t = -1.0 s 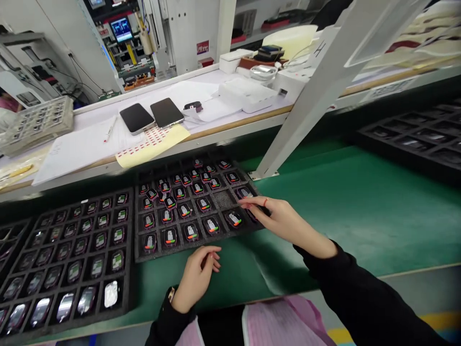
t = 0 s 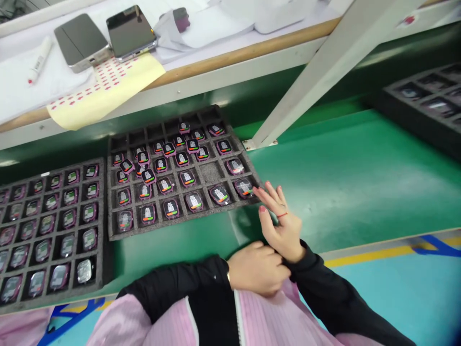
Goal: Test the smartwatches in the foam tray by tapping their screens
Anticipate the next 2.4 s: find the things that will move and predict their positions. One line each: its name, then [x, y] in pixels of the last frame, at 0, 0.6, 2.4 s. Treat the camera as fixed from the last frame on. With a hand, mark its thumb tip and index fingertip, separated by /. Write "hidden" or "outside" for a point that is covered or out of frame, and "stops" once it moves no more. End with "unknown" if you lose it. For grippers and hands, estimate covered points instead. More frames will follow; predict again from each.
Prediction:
left hand: [284, 279]/[276, 275] [278, 280]/[275, 276] [276, 288]/[274, 290]
right hand: [260, 207]/[257, 188] [243, 214]/[233, 196] [199, 222]/[183, 214]

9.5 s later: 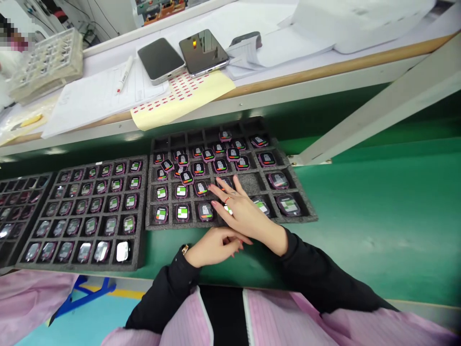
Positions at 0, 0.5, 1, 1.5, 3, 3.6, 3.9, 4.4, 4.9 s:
dark foam compartment tray: [216, 173] [216, 173] [216, 173] [216, 173] [216, 173] [216, 173] [216, 173] [219, 197] [222, 199]
left hand: [238, 243]/[252, 244] [239, 244]/[245, 249] [238, 239]/[246, 242] [225, 235]/[235, 236] [227, 236]/[236, 240] [211, 231]/[221, 228] [191, 232]/[197, 224] [192, 259]/[199, 255] [159, 245]/[151, 234]
right hand: [214, 203]/[208, 188] [227, 214]/[214, 205] [288, 188]/[274, 178] [306, 190]/[285, 180] [231, 220]/[215, 209] [245, 193]/[233, 186] [246, 194]/[238, 190] [258, 214]/[249, 213] [260, 197]/[259, 165]

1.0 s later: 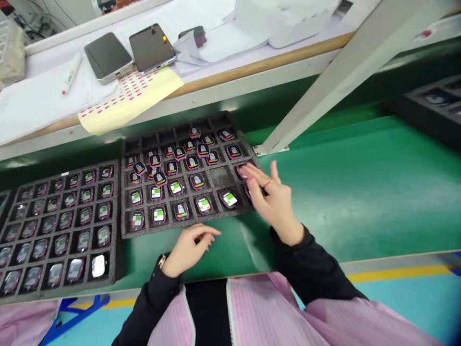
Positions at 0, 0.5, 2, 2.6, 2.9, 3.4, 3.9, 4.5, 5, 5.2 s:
dark foam compartment tray: [187, 173] [187, 173] [187, 173] [187, 173] [187, 173] [193, 196] stops
purple smartwatch body: [202, 150] [202, 150] [202, 150] [202, 150] [202, 150] [202, 150] [202, 150] [212, 172] [227, 188] [235, 204]
left hand: [211, 235]/[220, 236] [200, 232]/[210, 232] [202, 233]/[211, 235] [185, 231]/[194, 227] [167, 236]/[172, 226] [170, 263]/[176, 257] [134, 255]/[124, 246] [143, 260]/[123, 252] [144, 260]/[130, 251] [145, 259]/[132, 250]
right hand: [247, 180]/[235, 172] [263, 180]/[247, 173] [200, 218]/[184, 210] [212, 190]/[203, 184] [214, 191]/[208, 186] [225, 209]/[219, 208] [225, 191]/[218, 163] [213, 178]/[206, 157] [220, 192]/[214, 180] [230, 207]/[222, 194]

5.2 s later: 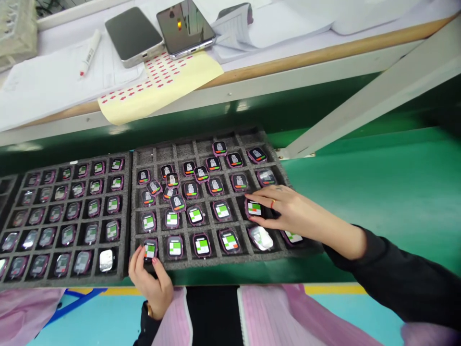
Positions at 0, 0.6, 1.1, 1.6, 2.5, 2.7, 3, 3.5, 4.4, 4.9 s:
purple smartwatch body: [177, 202] [177, 202] [177, 202] [179, 206] [182, 153] stops
purple smartwatch body: [172, 180] [172, 180] [172, 180] [172, 180] [172, 180] [172, 180] [172, 182] [168, 160] [161, 158] [161, 158]
left hand: [155, 257]/[142, 247] [154, 260]/[140, 252] [155, 262]/[140, 254] [155, 262]/[140, 255] [154, 263]/[144, 256] [155, 263]/[146, 256] [156, 263]/[148, 256] [155, 264]/[151, 255] [156, 264]/[153, 258] [155, 266]/[152, 260]
right hand: [251, 212]/[242, 197] [231, 210]/[219, 197] [189, 224]/[171, 207] [180, 214]/[169, 200] [183, 175]/[170, 165] [183, 195]/[167, 185] [173, 191]/[163, 176] [166, 169]/[160, 153] [157, 198]/[141, 189] [153, 190]/[146, 178]

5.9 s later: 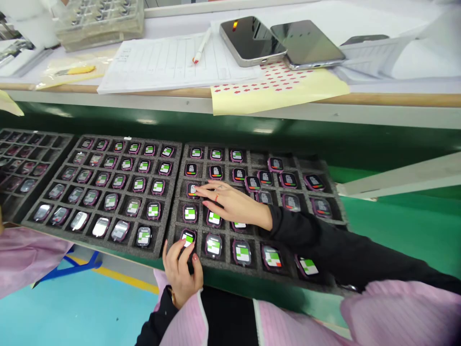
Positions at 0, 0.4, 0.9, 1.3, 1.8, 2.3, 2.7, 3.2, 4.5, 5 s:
left hand: [191, 254]/[192, 246] [191, 254]/[192, 246] [191, 253]/[193, 245] [191, 254]/[194, 245] [190, 253]/[192, 245] [190, 253]/[191, 245] [190, 254]/[191, 244] [190, 253]/[182, 244] [190, 251]/[186, 240] [191, 251]/[187, 240]
right hand: [204, 202]/[191, 190] [220, 197]/[209, 179] [225, 196]/[219, 173] [224, 209]/[215, 184] [225, 186]/[219, 162] [204, 186]/[191, 164] [233, 190]/[221, 163] [231, 209]/[219, 182] [267, 208]/[252, 185] [260, 209]/[253, 183]

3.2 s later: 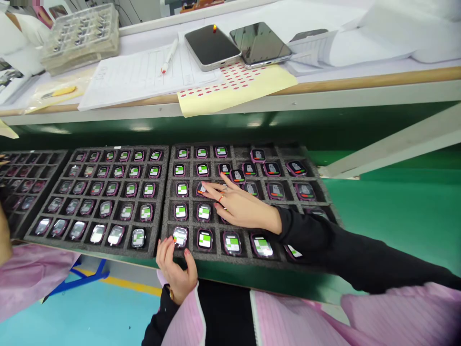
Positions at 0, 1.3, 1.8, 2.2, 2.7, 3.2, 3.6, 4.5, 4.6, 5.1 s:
purple smartwatch body: [237, 176] [237, 176] [237, 176] [237, 176] [238, 174] [237, 153] [241, 148] stops
purple smartwatch body: [257, 154] [257, 154] [257, 154] [257, 154] [257, 154] [258, 152] [258, 150] [260, 151] [262, 149] [272, 145]
right hand: [216, 203]/[200, 179] [248, 198]/[231, 179] [243, 200]/[230, 176] [251, 189]/[244, 162] [244, 181]/[240, 155] [236, 161]/[231, 144] [249, 154]/[243, 135] [256, 159]/[254, 140] [257, 156]/[254, 139] [283, 147]/[280, 129]

